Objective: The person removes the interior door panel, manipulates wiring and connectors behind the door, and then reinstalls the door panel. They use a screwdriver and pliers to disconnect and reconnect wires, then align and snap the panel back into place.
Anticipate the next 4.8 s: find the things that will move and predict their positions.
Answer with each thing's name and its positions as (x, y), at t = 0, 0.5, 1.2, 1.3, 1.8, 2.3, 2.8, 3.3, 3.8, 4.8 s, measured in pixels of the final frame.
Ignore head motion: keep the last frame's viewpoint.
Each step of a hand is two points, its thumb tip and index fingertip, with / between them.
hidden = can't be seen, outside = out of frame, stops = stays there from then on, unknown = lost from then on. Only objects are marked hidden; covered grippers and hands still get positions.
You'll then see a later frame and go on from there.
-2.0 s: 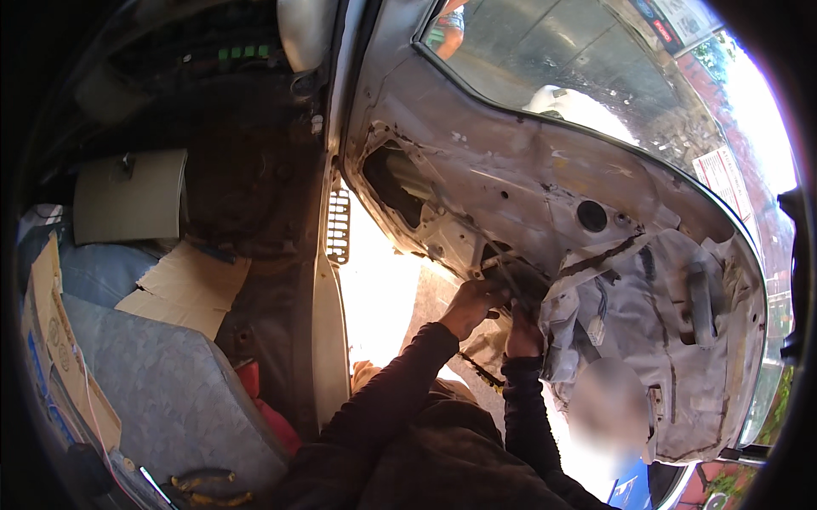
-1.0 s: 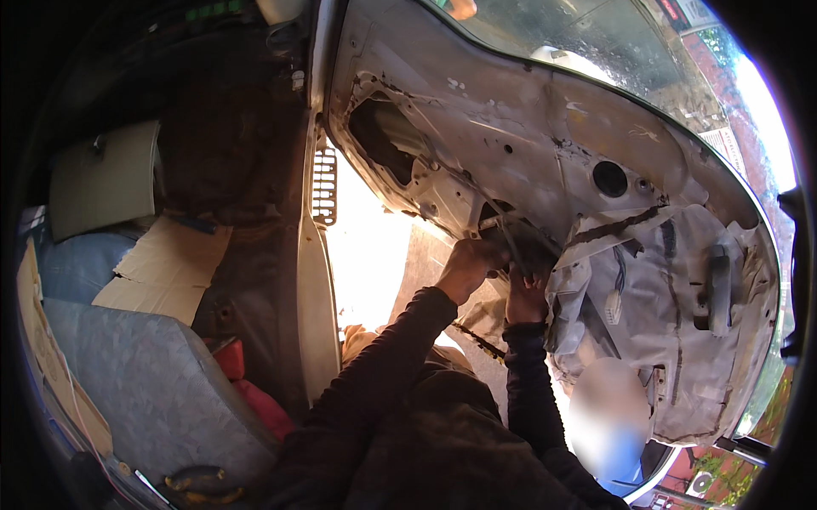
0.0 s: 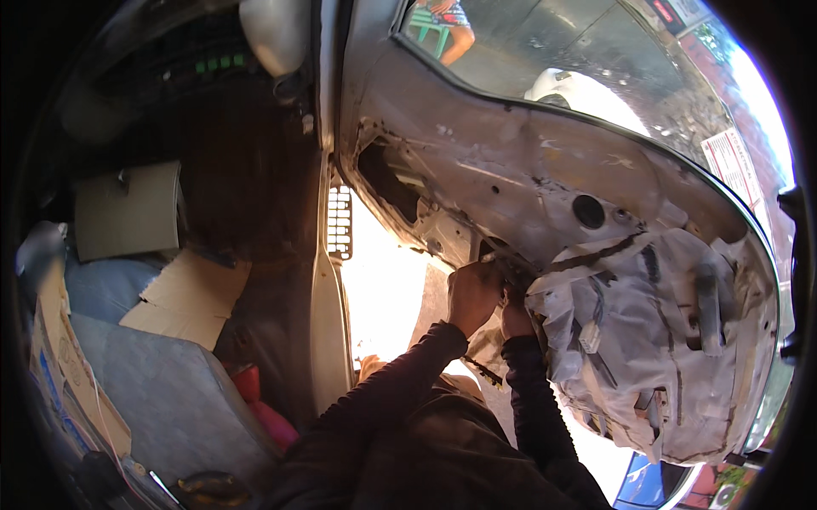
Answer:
translucent plastic door liner sheet: (641, 344) (641, 344) (641, 344) (641, 344) (641, 344) (641, 344) (395, 285) (365, 241) (348, 211) (417, 212)
truck door with window: (562, 191) (562, 191) (562, 191) (562, 191) (562, 191) (562, 191) (544, 137) (531, 114) (502, 98) (563, 141)
left hand: (499, 269)/(495, 278) (446, 311)/(444, 286) unknown
right hand: (506, 283)/(514, 273) (434, 390)/(426, 380) (486, 377)/(470, 362) (488, 377)/(472, 363) (487, 382)/(475, 367) (476, 403)/(457, 383) (459, 340)/(449, 323) (426, 336)/(413, 314) (370, 275)/(357, 253) unknown

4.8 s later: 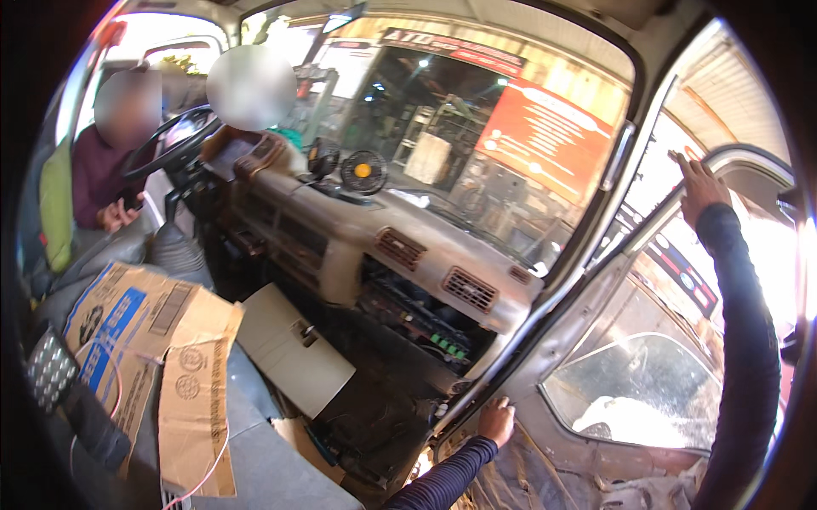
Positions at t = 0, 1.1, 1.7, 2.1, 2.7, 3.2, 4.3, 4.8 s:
translucent plastic door liner sheet: (536, 484) (521, 487) (513, 460) (507, 466) (509, 469) (505, 469) (529, 509) outside
truck door with window: (613, 453) (570, 451) (552, 453) stops
right hand: (691, 198)/(680, 155) (589, 484)/(595, 472) (593, 465)/(594, 455) (584, 465)/(588, 456) (560, 471)/(569, 454) (543, 463)/(559, 436) (531, 454)/(549, 434) (530, 454)/(545, 442)

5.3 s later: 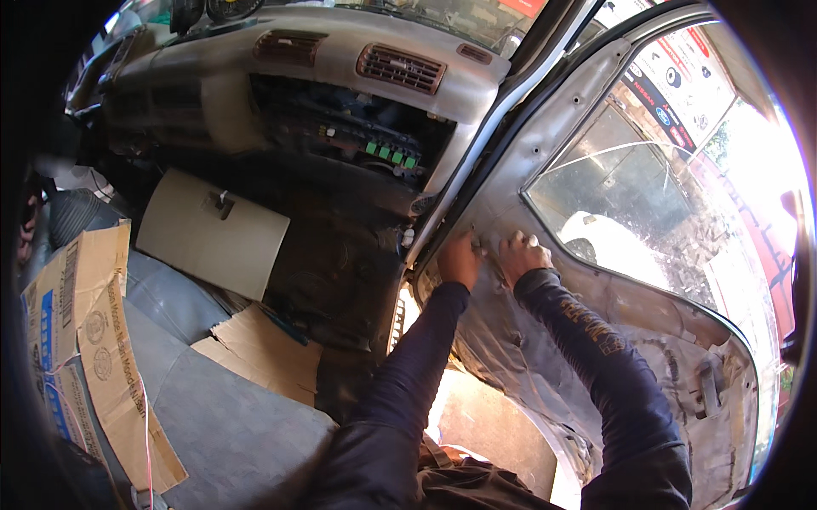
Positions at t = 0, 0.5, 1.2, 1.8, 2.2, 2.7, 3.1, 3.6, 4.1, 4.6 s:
translucent plastic door liner sheet: (562, 376) (558, 373) (546, 362) (550, 358) (493, 329) (480, 285) (472, 284) (474, 305) (577, 386) (588, 388)
left hand: (480, 252)/(467, 236) (487, 282)/(469, 273) (456, 275)/(449, 271) (460, 271)/(448, 269) (466, 262)/(456, 259) (461, 260)/(455, 256) (458, 256)/(452, 247) (453, 261)/(451, 259) (455, 263)/(444, 260) (487, 271)/(473, 259)
right hand: (504, 266)/(509, 247) (506, 259)/(509, 252) (482, 252)/(483, 249) (479, 248)/(478, 241) (455, 296)/(454, 276) (469, 297)/(467, 291) (466, 284)/(463, 281) (456, 289)/(455, 281) (494, 329)/(499, 323) (513, 336)/(512, 328)

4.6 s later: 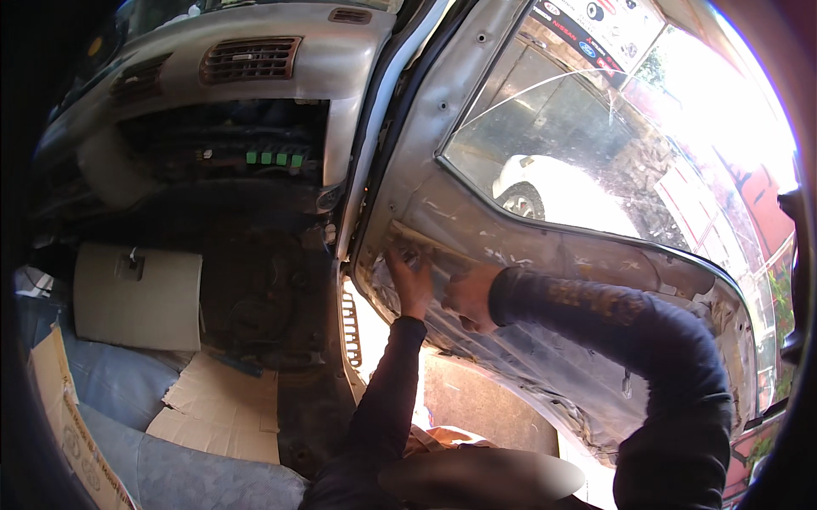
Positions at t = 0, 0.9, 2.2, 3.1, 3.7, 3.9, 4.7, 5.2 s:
translucent plastic door liner sheet: (562, 351) (573, 356) (591, 348) (598, 343) (604, 335) (601, 339) (619, 340) (639, 351)
left hand: (421, 249)/(404, 239) (475, 264)/(428, 246) (537, 290)/(465, 241) unknown
right hand: (465, 316)/(461, 306) (527, 315)/(510, 305) (601, 290)/(606, 232) (571, 286)/(569, 222) (605, 291)/(613, 221) (633, 304)/(651, 231) (652, 375)/(702, 306) outside

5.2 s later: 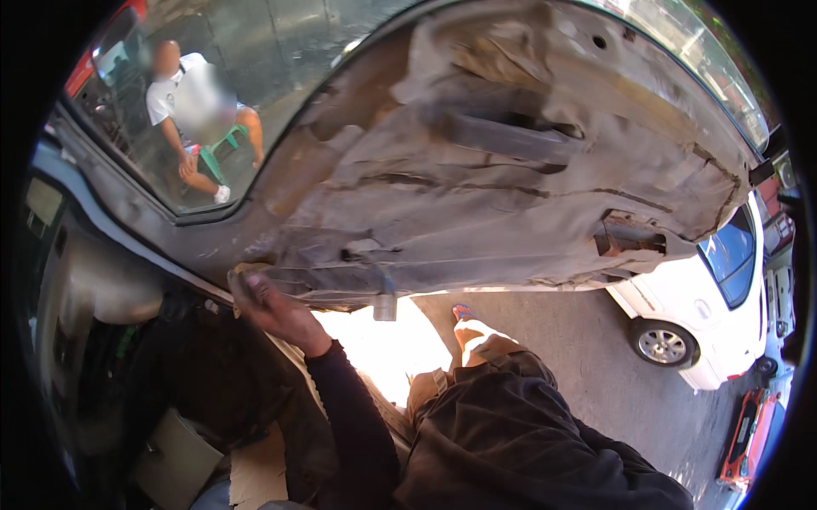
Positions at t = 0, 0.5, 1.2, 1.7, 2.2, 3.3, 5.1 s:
translucent plastic door liner sheet: (511, 185) (490, 188) stops
gray interior door trim panel: hidden hidden (515, 408) (506, 420) (516, 413) (546, 403) (621, 330)
truck door with window: (472, 115) (472, 115) (580, 183) (574, 213) (618, 199) (681, 184) (681, 184)
left hand: (256, 280)/(236, 273) (413, 318)/(411, 313) (545, 404)/(539, 402) (497, 443)/(488, 450) (479, 439)/(474, 439) (555, 390)/(550, 390) (145, 231)/(125, 321)
right hand: (535, 401)/(538, 399) (627, 306)/(626, 304) (655, 180)/(644, 177) (658, 165)/(651, 153) (660, 177)/(653, 161) (614, 252)/(613, 231) (711, 324)/(723, 299)

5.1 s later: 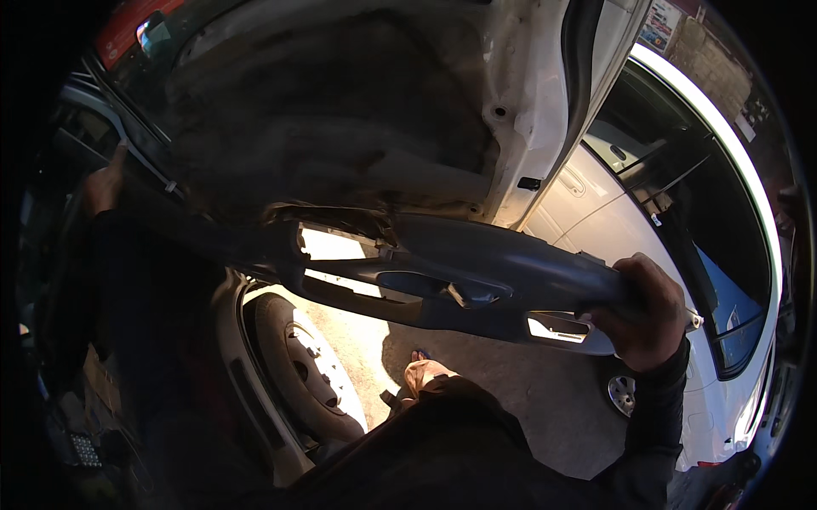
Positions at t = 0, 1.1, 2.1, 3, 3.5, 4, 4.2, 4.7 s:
gray interior door trim panel: (408, 274) (197, 178) (192, 153) (166, 136) (174, 132) stops
white wiring connector: hidden (131, 174) (131, 174) (170, 177) (176, 172) (175, 179) (175, 181) (163, 176)
left hand: (128, 140)/(117, 178) (106, 139)/(100, 157) (101, 158)/(84, 170) (189, 182)/(184, 186) (195, 179)/(194, 179) (193, 179)/(194, 185) (194, 180)/(197, 186) (180, 180)/(180, 189)
right hand: (586, 323)/(618, 285) (385, 194)/(479, 68) (253, 68)/(295, 7) (174, 81)/(193, 44) (176, 82)/(197, 33) (181, 75)/(208, 17) (188, 64)/(219, 4) (195, 58)/outside

